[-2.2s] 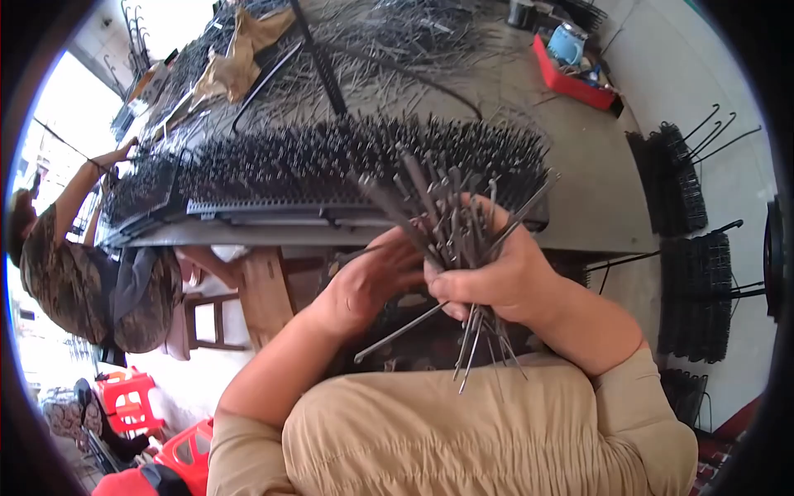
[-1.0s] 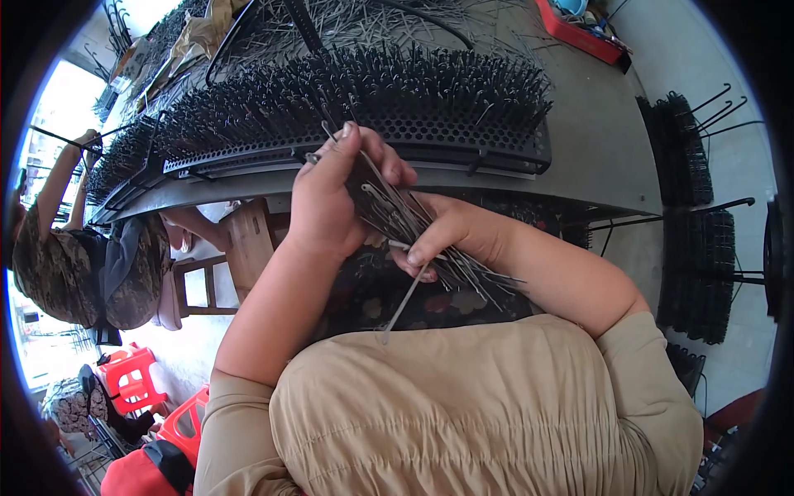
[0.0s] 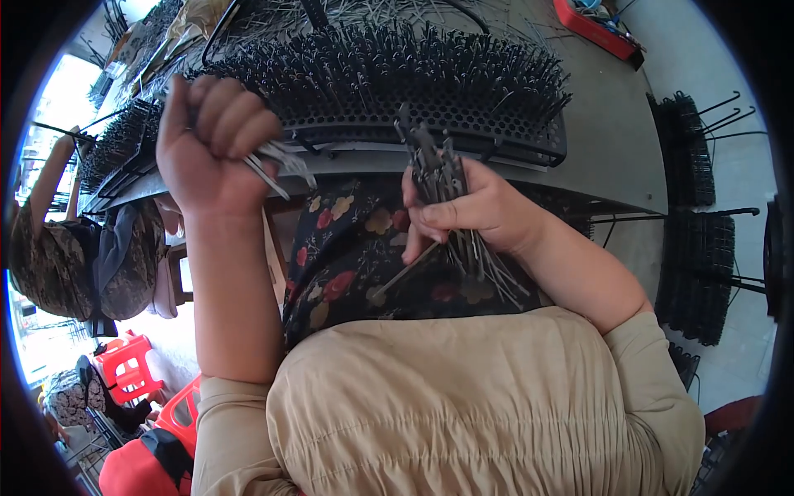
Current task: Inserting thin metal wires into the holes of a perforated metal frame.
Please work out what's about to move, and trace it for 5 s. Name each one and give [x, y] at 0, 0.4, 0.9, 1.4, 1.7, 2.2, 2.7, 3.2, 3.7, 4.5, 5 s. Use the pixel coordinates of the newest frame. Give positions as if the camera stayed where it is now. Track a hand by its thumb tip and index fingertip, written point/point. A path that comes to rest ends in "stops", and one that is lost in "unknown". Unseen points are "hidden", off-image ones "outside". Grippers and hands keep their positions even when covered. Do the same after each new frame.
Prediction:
bundle of thin metal wires: [450, 208] [432, 195] [399, 191] [421, 231] [397, 222] [386, 186] [388, 173] [408, 213] [429, 204] [440, 179] [447, 163]
left hand: [175, 77]/[188, 105] [393, 164]/[407, 174] [437, 205]/[430, 168] [451, 266]/[468, 225] [412, 197]/[426, 198] [410, 186]/[417, 196] [416, 184]/[420, 195] [425, 200]/[434, 206] [462, 225]/[456, 204] [452, 266]/[475, 228] [480, 198]/[481, 186]
right hand: [423, 217]/[411, 201] [411, 159]/[398, 158] [407, 245]/[429, 148] [407, 219]/[390, 184] [454, 243]/[406, 213] [409, 276]/[387, 272] [412, 282]/[395, 268] [516, 124]/[489, 145] [444, 166]/[418, 162] [419, 246]/[410, 221] [500, 156]/[498, 121]

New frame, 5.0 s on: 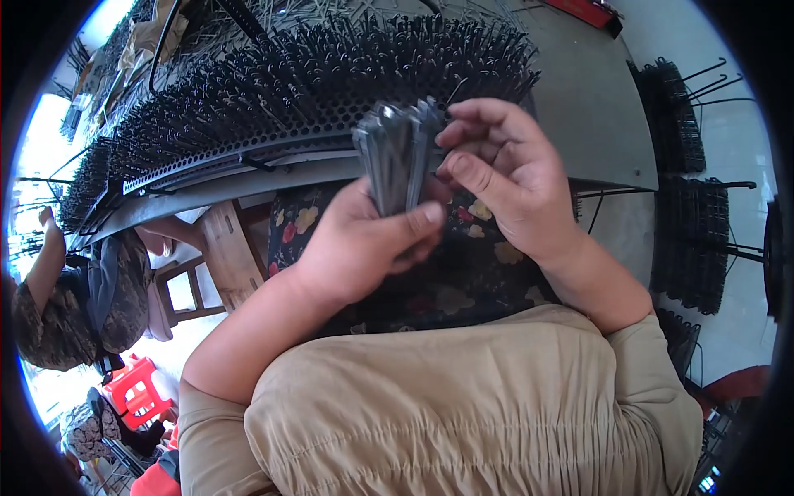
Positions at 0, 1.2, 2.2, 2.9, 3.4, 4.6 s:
bundle of thin metal wires: [397, 171] [402, 196] [400, 195] [400, 192] [399, 189] hidden
thin hooked metal wire: hidden [455, 175] [507, 99] [483, 78] hidden hidden
left hand: [436, 209]/[439, 191] [438, 221]/[433, 219] [438, 227]/[432, 223] [436, 221]/[429, 220] [434, 217]/[429, 218] [444, 272]/[457, 242]
right hand: [456, 157]/[453, 116] [477, 144]/[475, 140] [556, 90]/[562, 78] [499, 66]/[484, 42] [487, 78]/[471, 62] [398, 233]/[388, 217]

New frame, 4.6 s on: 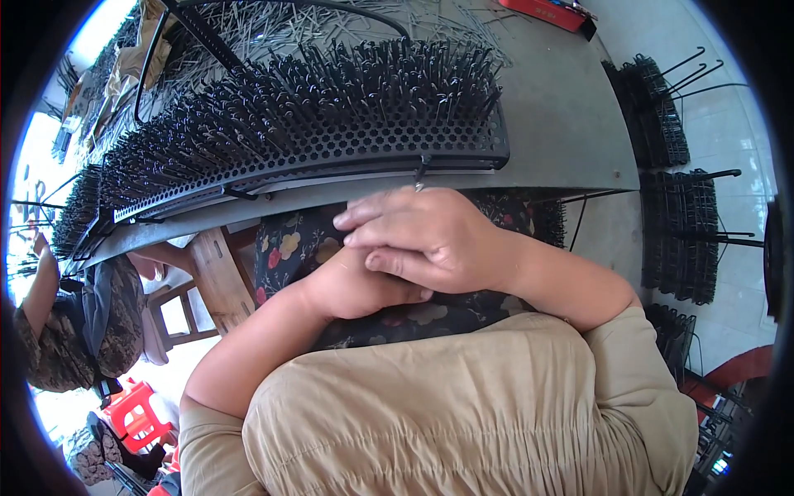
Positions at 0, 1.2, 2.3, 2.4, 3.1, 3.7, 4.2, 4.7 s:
bundle of thin metal wires: hidden [378, 216] [395, 214] [393, 213] [402, 216] [397, 212] [397, 213] [378, 210]
thin hooked metal wire: hidden [503, 98] [482, 114] [475, 114] hidden hidden hidden hidden
thin hooked metal wire: hidden [424, 201] [439, 200] [438, 199] [524, 104] hidden hidden hidden
thin hooked metal wire: hidden hidden hidden hidden hidden [436, 201] [523, 105] [500, 107]
left hand: [423, 290]/[435, 260] [413, 238]/[408, 235] [427, 237]/[426, 222] [425, 237]/[425, 223] [428, 237]/[432, 216] [429, 229]/[427, 222] [428, 238]/[427, 235] [412, 233]/[411, 228]
right hand: [374, 256]/[363, 241] [529, 90]/[548, 73] [500, 102]/[508, 90] [493, 107]/[496, 97] [541, 105]/[568, 84] [431, 220]/[429, 205] [532, 102]/[553, 74] [525, 100]/[519, 96]

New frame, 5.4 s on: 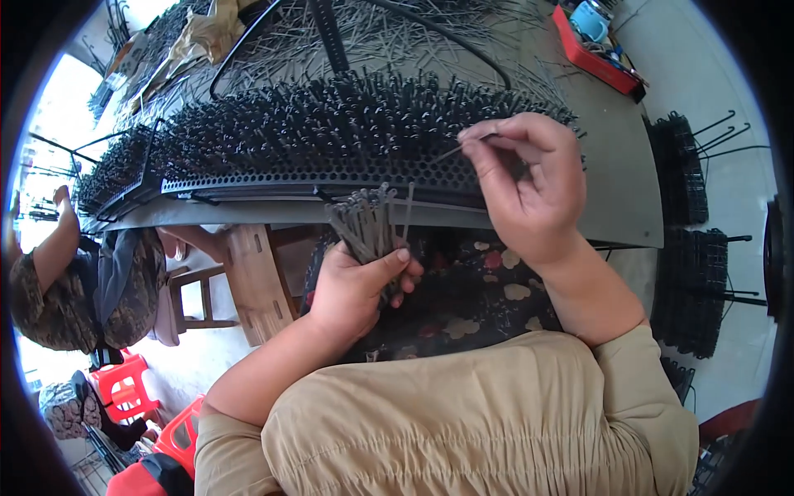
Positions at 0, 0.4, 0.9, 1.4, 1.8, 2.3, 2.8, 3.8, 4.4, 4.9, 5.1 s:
bundle of thin metal wires: [368, 234] [377, 231] [378, 228] [382, 231] [382, 231] [378, 229] [374, 227] [382, 229] [380, 234] [394, 249] [385, 242]
thin hooked metal wire: [462, 148] [424, 133] hidden hidden hidden hidden hidden hidden hidden hidden hidden
thin hooked metal wire: [408, 213] [416, 211] [416, 207] [421, 209] [421, 210] [415, 207] [410, 204] [456, 146] [419, 156] hidden hidden
thin hooked metal wire: hidden hidden hidden hidden hidden hidden hidden hidden [418, 212] [435, 226] [450, 210]
right hand: [477, 145]/[503, 123] [447, 134]/[436, 114] [430, 147]/[413, 124] [435, 153]/[399, 121] [440, 144]/[406, 115] [429, 158]/[392, 133] [426, 142]/[416, 125] [463, 141]/[480, 104] [437, 139]/[434, 136] [443, 222]/[434, 199] [473, 176]/[477, 164]

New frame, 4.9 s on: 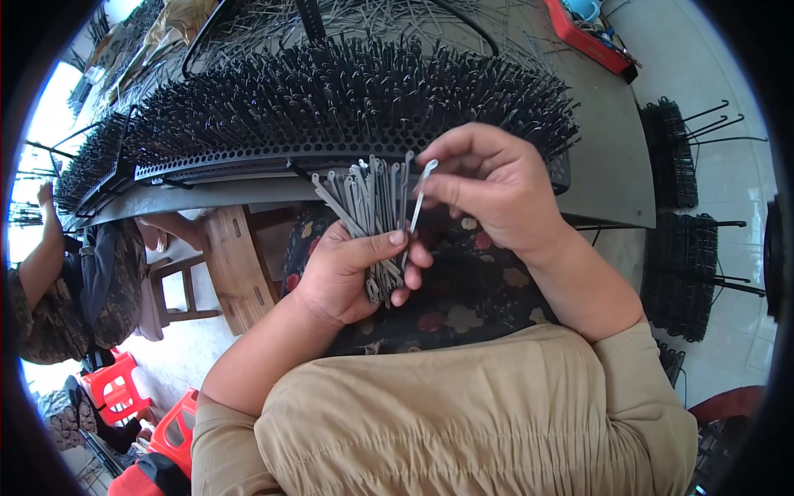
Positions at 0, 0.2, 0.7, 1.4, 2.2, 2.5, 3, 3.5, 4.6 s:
bundle of thin metal wires: [376, 223] [366, 216] [361, 208] [373, 212] [391, 211] [389, 208] [388, 209] [401, 226] [399, 214]
thin hooked metal wire: [421, 197] [438, 178] [430, 119] hidden hidden hidden hidden hidden hidden
thin hooked metal wire: [406, 188] [400, 184] [407, 184] [477, 118] hidden hidden hidden hidden hidden
thin hooked metal wire: hidden hidden hidden [421, 198] [489, 111] [477, 119] hidden hidden hidden
thin hooked metal wire: hidden hidden hidden hidden hidden [430, 196] [430, 198] [465, 219] hidden
left hand: [402, 235]/[413, 232] [395, 226]/[402, 222] [392, 218]/[390, 211] [403, 224]/[407, 224] [422, 226]/[423, 211] [415, 223]/[417, 218] [419, 228]/[418, 218] [429, 243]/[433, 237] [430, 235]/[434, 221]
right hand: [429, 193]/[420, 169] [464, 141]/[468, 129] [444, 117]/[444, 104] [499, 99]/[510, 82] [508, 104]/[536, 82] [494, 114]/[511, 96] [483, 135]/[482, 125] [497, 180]/[499, 157] [530, 114]/[567, 95]

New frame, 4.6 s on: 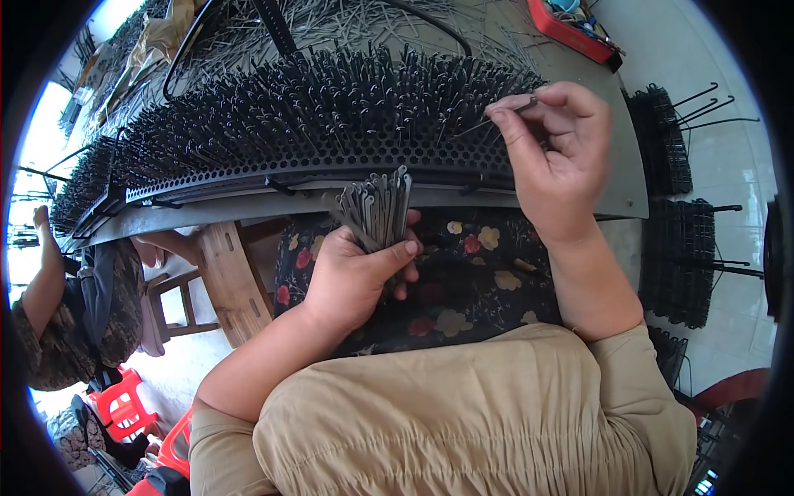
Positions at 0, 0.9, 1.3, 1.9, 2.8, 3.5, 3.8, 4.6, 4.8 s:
bundle of thin metal wires: [378, 223] [389, 226] [393, 227] [392, 228] [406, 216] [404, 213] [408, 217] [425, 222] [433, 223]
thin hooked metal wire: hidden [438, 201] [494, 121] hidden hidden hidden hidden hidden hidden
thin hooked metal wire: hidden hidden [428, 221] [437, 222] [516, 126] hidden hidden hidden hidden
thin hooked metal wire: hidden hidden hidden hidden [452, 208] [456, 209] [524, 138] hidden hidden
thin hooked metal wire: hidden hidden hidden hidden [440, 189] [441, 183] [451, 191] [529, 159] [520, 144]
left hand: [410, 242]/[415, 227] [416, 241]/[421, 227] [417, 247]/[423, 236] [426, 257]/[432, 248] [438, 237]/[439, 238] [439, 234]/[442, 235] [442, 239]/[444, 237] [455, 258]/[458, 241] [455, 250]/[461, 235]
right hand: [503, 113]/[540, 89] [437, 211]/[443, 205] [492, 123]/[517, 96] [438, 230]/[437, 215] [520, 125]/[554, 107] [480, 186]/[483, 164] [534, 132]/[570, 103] [550, 148]/[579, 130] [538, 137]/[562, 127]

